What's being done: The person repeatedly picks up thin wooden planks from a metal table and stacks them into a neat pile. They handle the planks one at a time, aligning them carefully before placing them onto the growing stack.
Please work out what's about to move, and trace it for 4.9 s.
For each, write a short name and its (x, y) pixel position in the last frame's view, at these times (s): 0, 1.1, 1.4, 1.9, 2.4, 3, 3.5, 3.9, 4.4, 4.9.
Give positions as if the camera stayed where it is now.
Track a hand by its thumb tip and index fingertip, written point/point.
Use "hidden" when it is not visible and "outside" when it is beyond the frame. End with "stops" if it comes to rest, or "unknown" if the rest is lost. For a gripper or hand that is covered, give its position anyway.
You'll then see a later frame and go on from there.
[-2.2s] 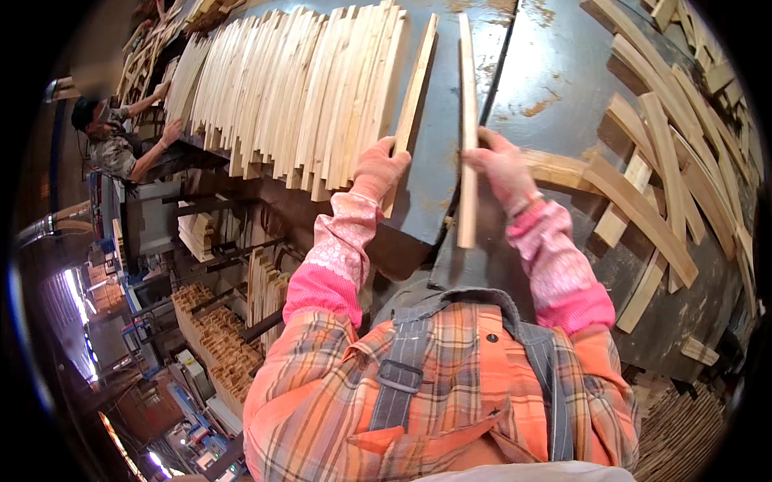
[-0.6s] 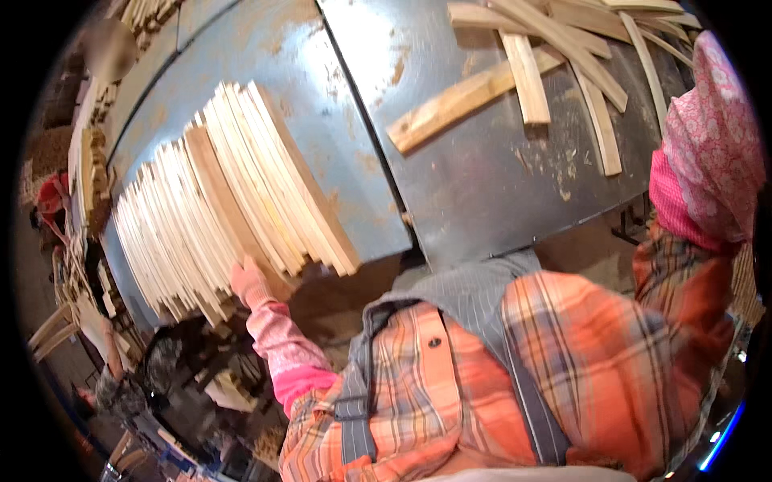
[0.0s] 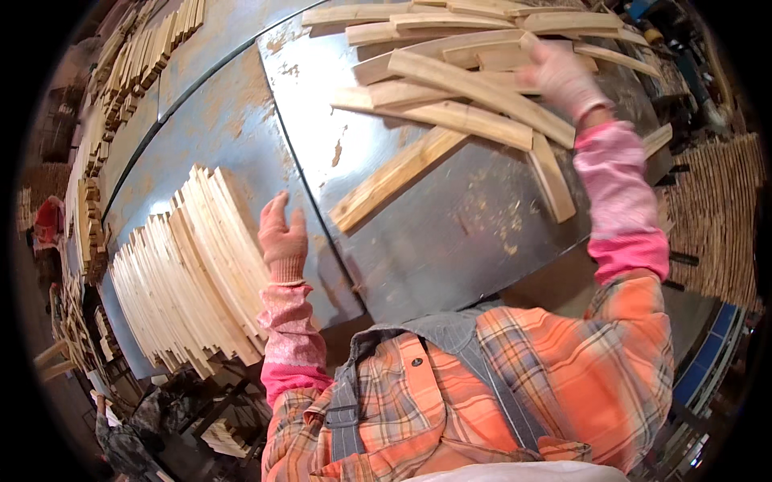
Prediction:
darker tan wooden plank: (404, 170) (404, 170) (404, 170) (404, 170) (401, 179) (333, 199) (198, 248) (203, 271) stops
pair of pale wooden planks: (434, 117) (396, 160) (398, 171) (304, 244) (262, 245) hidden hidden hidden hidden hidden
curved wooden plank: (485, 93) (485, 93) (402, 104) (401, 139) (273, 217) (280, 226) (280, 226) hidden hidden hidden
pale wooden plank: (549, 172) (549, 172) (549, 172) (549, 172) (549, 172) (549, 172) (526, 129) (549, 116) (556, 79) (453, 126)
pair of long wooden planks: hidden hidden hidden hidden hidden (395, 49) (395, 49) (395, 49) (413, 59) (390, 132)
left hand: (298, 207)/(286, 192) (435, 170)/(417, 179) (427, 161)/(412, 174) (321, 232)/(306, 236) (308, 244)/(281, 241) (278, 263)/(266, 242) (222, 281)/(202, 277) (324, 88)/(296, 70) (379, 121)/(349, 117) (408, 208)/(387, 206)
right hand: (531, 69)/(530, 45) (457, 194)/(444, 169) (476, 92)/(459, 66) (417, 165)/(413, 155) (380, 219)/(356, 184) (313, 230)/(299, 212) (537, 176)/(555, 155) (584, 186)/(591, 156) (568, 127)/(582, 103) (460, 148)/(459, 147)

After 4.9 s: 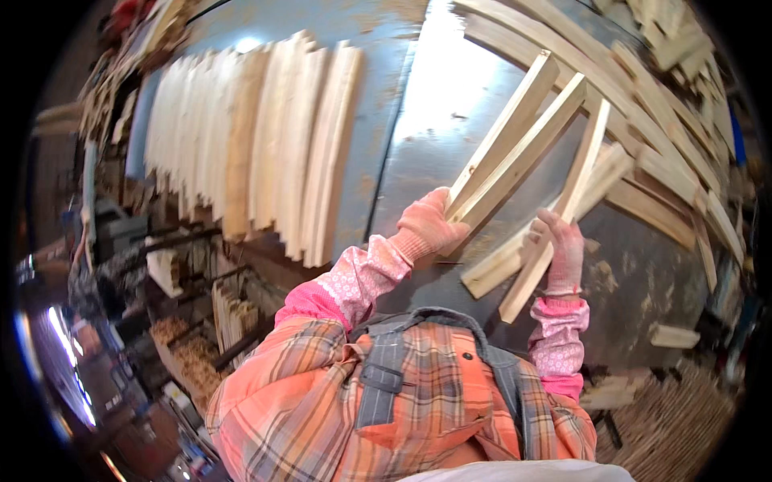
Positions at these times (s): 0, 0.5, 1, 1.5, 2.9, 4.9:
pale wooden plank: (564, 207) (352, 123) hidden hidden hidden hidden
pair of long wooden planks: (507, 151) (333, 144) hidden hidden hidden hidden
curved pale wooden plank: (543, 229) (543, 229) (542, 224) (360, 160) (356, 165) hidden
bunch of wide wooden planks: hidden hidden (553, 63) (553, 63) (527, 240) (407, 178)
left hand: (467, 226)/(450, 206) (363, 211)/(343, 181) (354, 213)/(333, 177) (377, 166)/(355, 128) (359, 160)/(343, 128) (392, 222)/(380, 202)
right hand: (549, 216)/(548, 212) (361, 166)/(381, 170) (538, 213)/(587, 221) (361, 202)/(376, 179) (508, 222)/(521, 210) (411, 180)/(418, 181)

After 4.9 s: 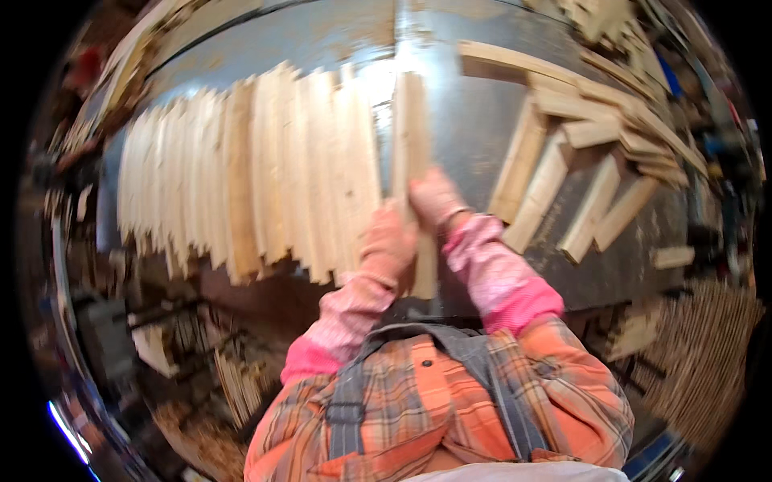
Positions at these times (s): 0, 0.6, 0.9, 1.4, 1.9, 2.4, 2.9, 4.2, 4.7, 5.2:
row of stacked wooden planks: (251, 175) (251, 175) (251, 175) (252, 185) (208, 170) (195, 169) stops
bunch of wide wooden planks: (413, 181) (377, 172) (371, 167) (361, 148) hidden hidden hidden hidden hidden hidden
bundle of four wooden planks: hidden hidden hidden hidden hidden (597, 108) (625, 124) (468, 125) (318, 145) (322, 170)
pair of curved wooden planks: hidden hidden hidden hidden hidden (645, 148) (646, 157) (608, 211) (386, 157) (331, 167)
left hand: (409, 224)/(392, 208) (385, 220)/(355, 192) (395, 219)/(367, 192) (386, 206)/(357, 176) (277, 181)/(257, 160) (589, 51)/(573, 36) (651, 142)/(635, 126) (417, 195)/(394, 157) (332, 227)/(283, 211) (319, 230)/(317, 222)
right hand: (416, 181)/(421, 183) (371, 222)/(384, 190) (368, 205)/(381, 187) (371, 176)/(394, 177) (383, 144)/(389, 127) (644, 166)/(632, 175) (633, 153)/(631, 153) (552, 249)/(561, 239) (377, 226)/(397, 215) (334, 219)/(366, 190)

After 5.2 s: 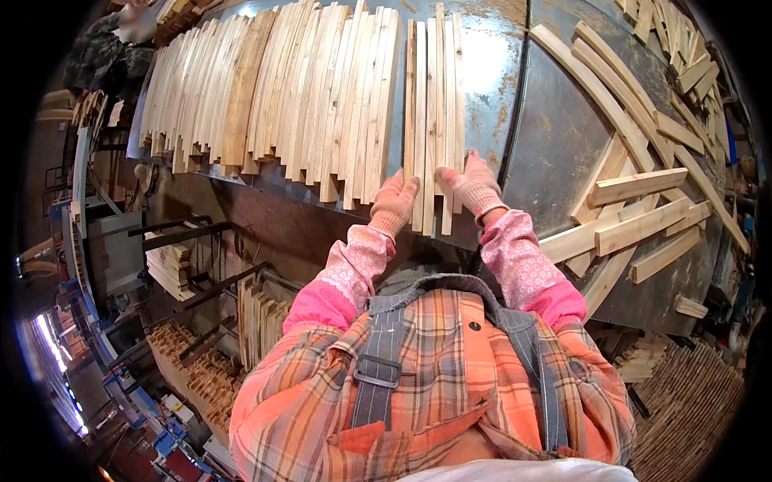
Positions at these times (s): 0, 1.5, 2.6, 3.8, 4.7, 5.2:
pair of curved wooden planks: (451, 120) (411, 102) hidden hidden hidden hidden
light wooden plank: (577, 239) (580, 221) (433, 108) hidden hidden hidden
light wooden plank: (643, 225) (625, 216) (441, 116) hidden hidden hidden
narrow wooden planks: (639, 184) (639, 184) (639, 184) (635, 224) (457, 135) (451, 140)
long pale wooden plank: (634, 214) (634, 214) (634, 214) (634, 214) (634, 214) (612, 235)
left hand: (415, 179)/(409, 171) (539, 258)/(542, 210) (439, 159)/(429, 148) (587, 203)/(584, 194) (459, 129)/(455, 96) (454, 125)/(453, 94)
right hand: (439, 173)/(471, 153) (655, 177)/(664, 190) (447, 165)/(445, 161) (624, 238)/(634, 243) (515, 176)/(535, 159) (579, 282)/(593, 268)

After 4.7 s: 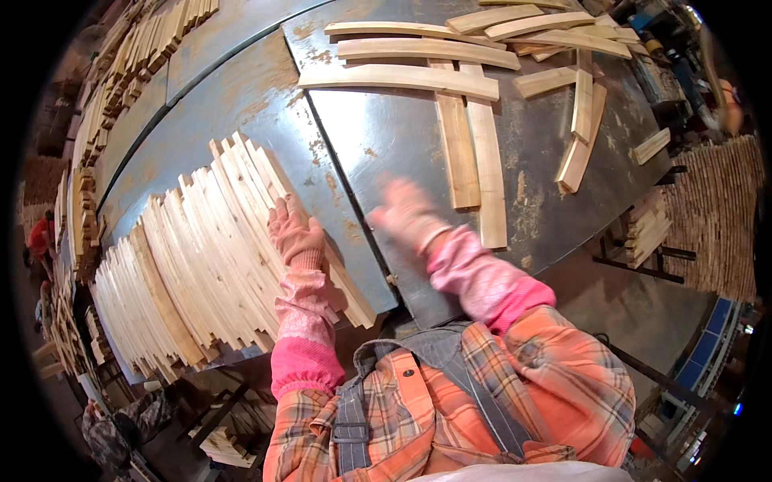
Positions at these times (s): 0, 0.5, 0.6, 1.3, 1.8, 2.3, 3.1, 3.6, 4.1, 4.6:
long pale wooden plank: (486, 151) (507, 185) (526, 203) (317, 223) (302, 169) (302, 169) hidden hidden hidden hidden
tan flat wooden plank: (456, 135) (456, 135) (456, 135) (456, 135) (456, 135) (456, 135) (446, 121) (406, 133) (342, 206) hidden
long curved wooden plank: (401, 78) (401, 78) (401, 78) (401, 78) (401, 78) (393, 106) (308, 202) hidden hidden hidden
pair of long curved planks: (422, 42) (422, 42) (422, 42) (422, 42) (395, 40) (418, 52) (324, 199) (327, 203) hidden hidden
left hand: (310, 221)/(287, 199) (306, 221)/(285, 198) (307, 220)/(286, 197) (312, 225)/(290, 202) (409, 115)/(409, 120) (382, 108)/(383, 116) (329, 214)/(296, 198) (333, 203)/(299, 191) (338, 206)/(310, 183) (407, 55)/(390, 42)
right hand: (376, 223)/(385, 189) (513, 248)/(520, 221) (530, 282)/(516, 257) (371, 179)/(373, 165) (438, 46)/(449, 34) (484, 100)/(483, 67) (438, 156)/(461, 127) (390, 184)/(418, 154) (403, 186)/(401, 162) (499, 11)/(503, 8)

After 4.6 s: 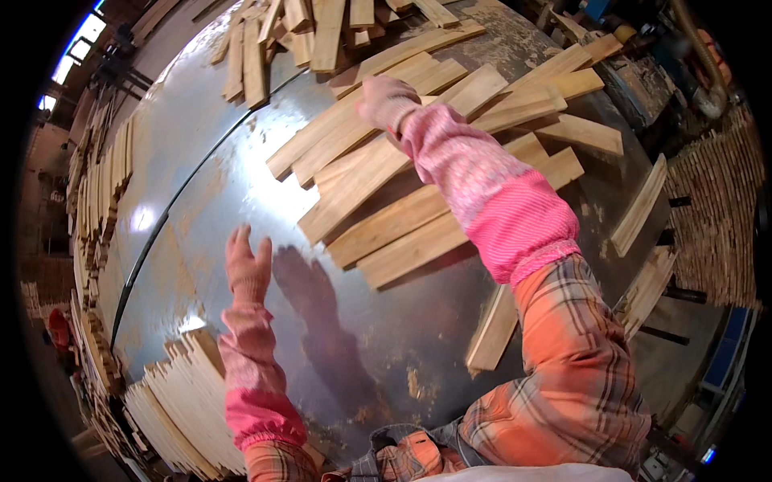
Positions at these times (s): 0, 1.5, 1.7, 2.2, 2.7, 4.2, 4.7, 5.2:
wide flat wooden plank: (332, 130) (367, 345) (380, 357) (396, 367) (255, 396) (268, 409) hidden hidden
wide curved wooden plank: hidden (453, 349) (453, 349) (455, 351) (397, 410) hidden hidden hidden
slim wooden plank: hidden hidden hidden hidden hidden (365, 316) (322, 385) (291, 425)
pair of flat wooden planks: hidden (519, 322) (519, 322) hidden hidden (457, 325) (349, 364) (307, 422)
left hand: (265, 242)/(246, 227) (383, 383)/(347, 367) (384, 372)/(370, 359) (416, 383)/(411, 372) (295, 404)/(281, 395) (396, 383)/(402, 363) (360, 438)/(357, 419) (340, 455)/(327, 442)
right hand: (363, 106)/(376, 90) (551, 318)/(566, 300) (514, 335)/(530, 326) (496, 344)/(497, 328) (450, 386)/(456, 362) (449, 355)/(452, 342) (373, 408)/(388, 382) (348, 421)/(346, 392)

